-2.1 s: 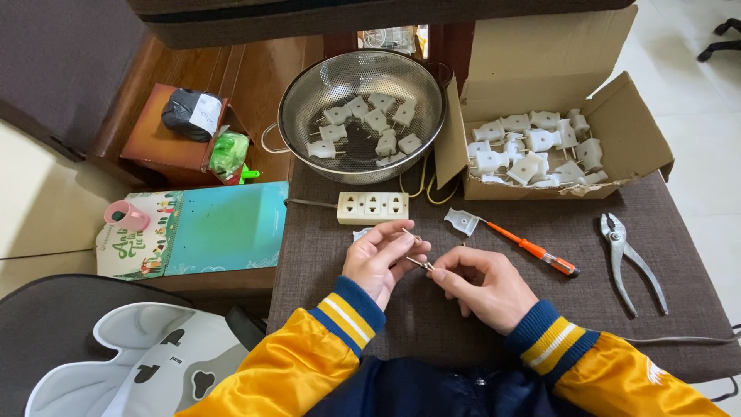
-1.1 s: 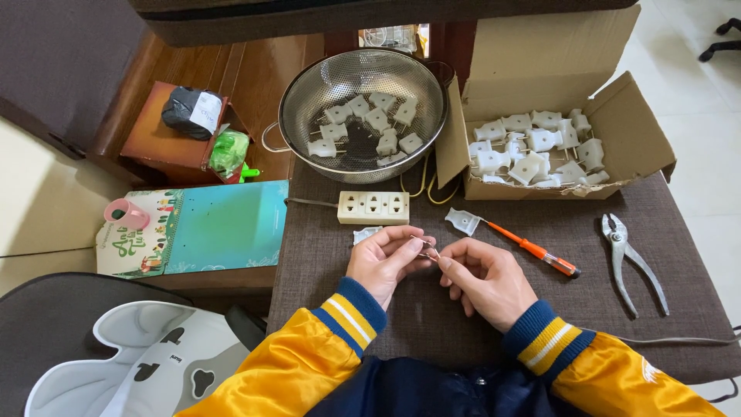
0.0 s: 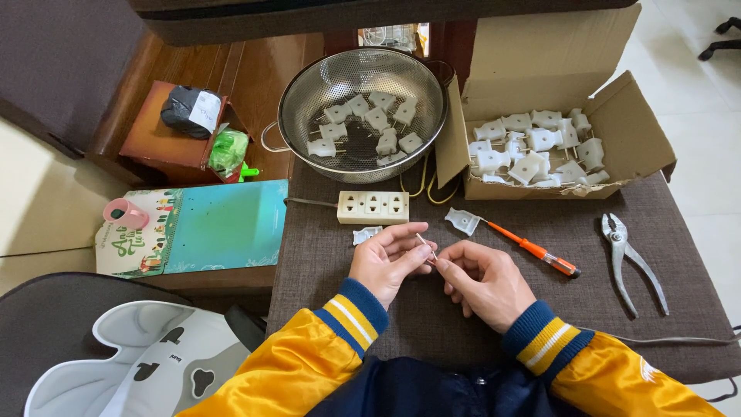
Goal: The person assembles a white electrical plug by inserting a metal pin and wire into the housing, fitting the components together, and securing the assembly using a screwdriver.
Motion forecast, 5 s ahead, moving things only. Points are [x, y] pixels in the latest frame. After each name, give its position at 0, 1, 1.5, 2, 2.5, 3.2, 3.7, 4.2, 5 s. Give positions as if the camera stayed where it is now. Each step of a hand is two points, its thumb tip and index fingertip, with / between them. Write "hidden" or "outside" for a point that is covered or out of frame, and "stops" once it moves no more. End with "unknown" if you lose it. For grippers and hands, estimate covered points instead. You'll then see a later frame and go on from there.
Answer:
grey electrical cord: [660, 342] [660, 340] [661, 338] [661, 338] [661, 339] [659, 337] [661, 339] [659, 336] [606, 325]
right hand: [440, 267]/[435, 269] [440, 267]/[435, 270] [441, 265]/[435, 267] [441, 265]/[434, 269] [442, 264]/[435, 268] [442, 263]/[435, 267] [443, 258]/[438, 263] [438, 260]/[438, 252] [450, 264]/[450, 263]

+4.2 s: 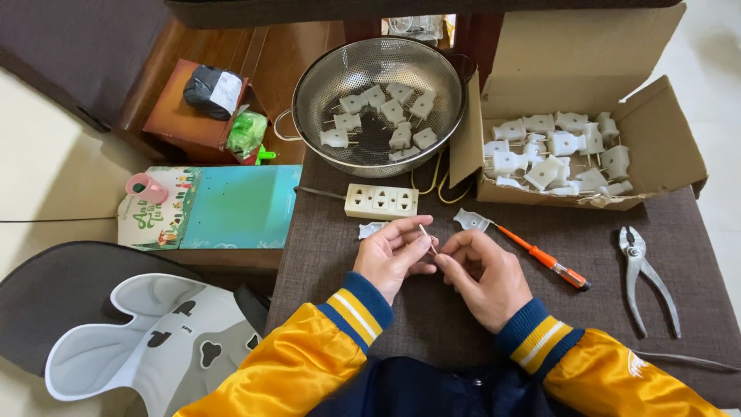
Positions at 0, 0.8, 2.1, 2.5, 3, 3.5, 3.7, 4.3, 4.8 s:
orange screwdriver: [541, 255] [541, 255] [492, 241] [488, 249] [495, 247] stops
grey electrical cord: [666, 357] [610, 341] [503, 313] stops
left hand: [430, 238]/[428, 219] [436, 241]/[439, 228] [428, 239]/[431, 225] [430, 241]/[435, 229] stops
right hand: [440, 261]/[442, 253] [452, 267]/[453, 265] [495, 250]/[476, 229] [490, 252]/[481, 245] [507, 250]/[495, 244] [504, 253]/[492, 243] [504, 239]/[502, 232] [516, 236]/[509, 229] [509, 240]/[509, 238]

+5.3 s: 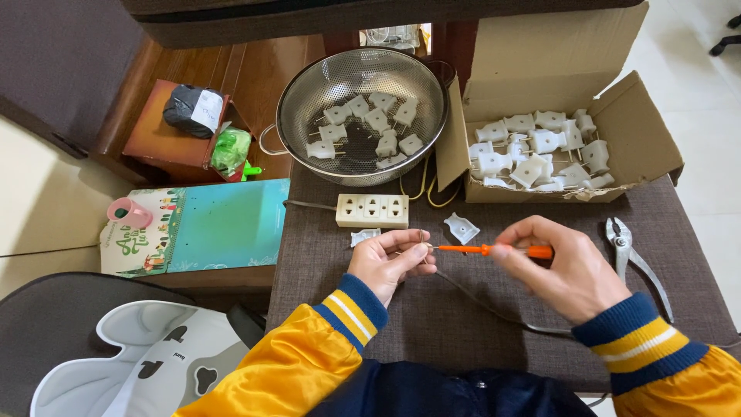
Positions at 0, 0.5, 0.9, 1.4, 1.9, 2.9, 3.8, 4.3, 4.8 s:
right hand: [494, 251]/[499, 254] [498, 253]/[502, 264] [497, 248]/[507, 274] [497, 247]/[510, 277] [497, 246]/[523, 284] [494, 254]/[491, 257] [496, 252]/[494, 265] stops

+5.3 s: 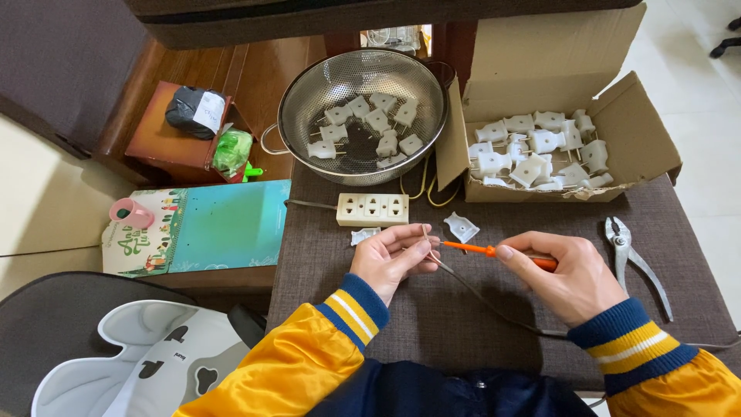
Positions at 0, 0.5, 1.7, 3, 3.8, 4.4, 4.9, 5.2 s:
orange screwdriver: [492, 251] [518, 225] [530, 226] [530, 213] stops
grey electrical cord: [505, 319] [506, 317] [504, 337] [488, 314] stops
metal plug pin: [426, 236] [425, 236] [435, 270] [430, 263] stops
white plug housing half: [462, 227] [462, 227] [462, 227] [459, 225] [449, 237] [443, 239] stops
left hand: [428, 245]/[430, 231] [427, 253]/[429, 229] [441, 286]/[440, 263] [438, 275]/[438, 253] stops
right hand: [501, 251]/[500, 264] [528, 231]/[517, 227] [545, 246]/[541, 224] [470, 243]/[479, 228] [467, 244]/[469, 239] [474, 243]/[473, 237] [479, 240]/[477, 232] [483, 239]/[478, 230]

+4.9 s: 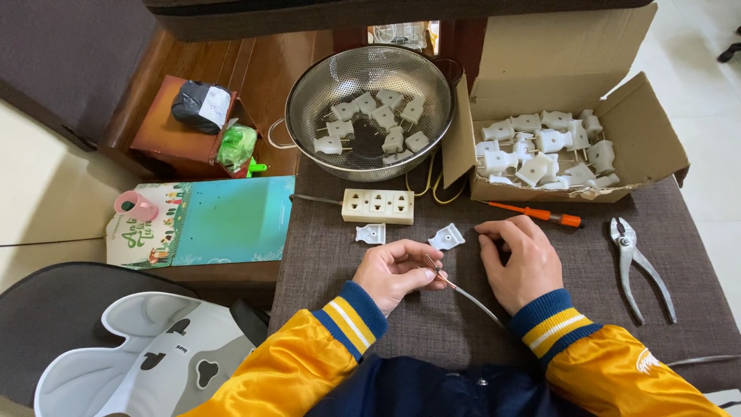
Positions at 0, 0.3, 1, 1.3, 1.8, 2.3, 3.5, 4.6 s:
grey electrical cord: [491, 314] [491, 314] [491, 314] [491, 313] [491, 313] [491, 313] [468, 295] [466, 264]
metal plug pin: [432, 263] [432, 262] [432, 262] [432, 262] [434, 262] [435, 262] [436, 263] [451, 245]
left hand: [437, 274]/[441, 256] [438, 275]/[440, 255] [438, 274]/[441, 255] [438, 273]/[441, 254] [440, 273]/[442, 255] [439, 273]/[441, 254] [442, 270]/[443, 251] [457, 248]/[450, 229]
right hand: [483, 240]/[481, 232] [487, 239]/[482, 230] [487, 242]/[483, 231] [483, 242]/[484, 237] [479, 240]/[474, 230] [481, 243]/[480, 237] [450, 255]/[459, 231] [466, 266]/[461, 267]

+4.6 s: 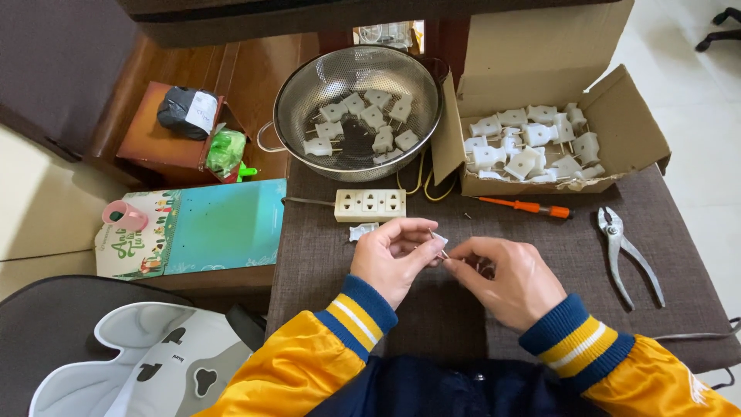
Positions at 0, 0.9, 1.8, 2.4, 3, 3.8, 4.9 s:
grey electrical cord: [453, 261] [473, 244] [471, 236] [460, 248] [452, 257] [451, 259] [462, 263]
metal plug pin: [438, 242] [460, 224] [460, 215] [442, 230] [437, 245] stops
white plug housing half: [437, 242] [439, 246] [435, 248] [440, 254] stops
left hand: [443, 245]/[436, 226] [440, 255]/[443, 231] [443, 250]/[435, 235] [446, 258]/[445, 236] [447, 262]/[446, 237] [443, 250]/[445, 241] [436, 247]/[437, 240]
right hand: [453, 263]/[449, 264] [474, 247]/[473, 246] [476, 244]/[474, 240] [465, 251]/[460, 248] [460, 261]/[453, 259] [460, 262]/[452, 260] [470, 251]/[465, 255]

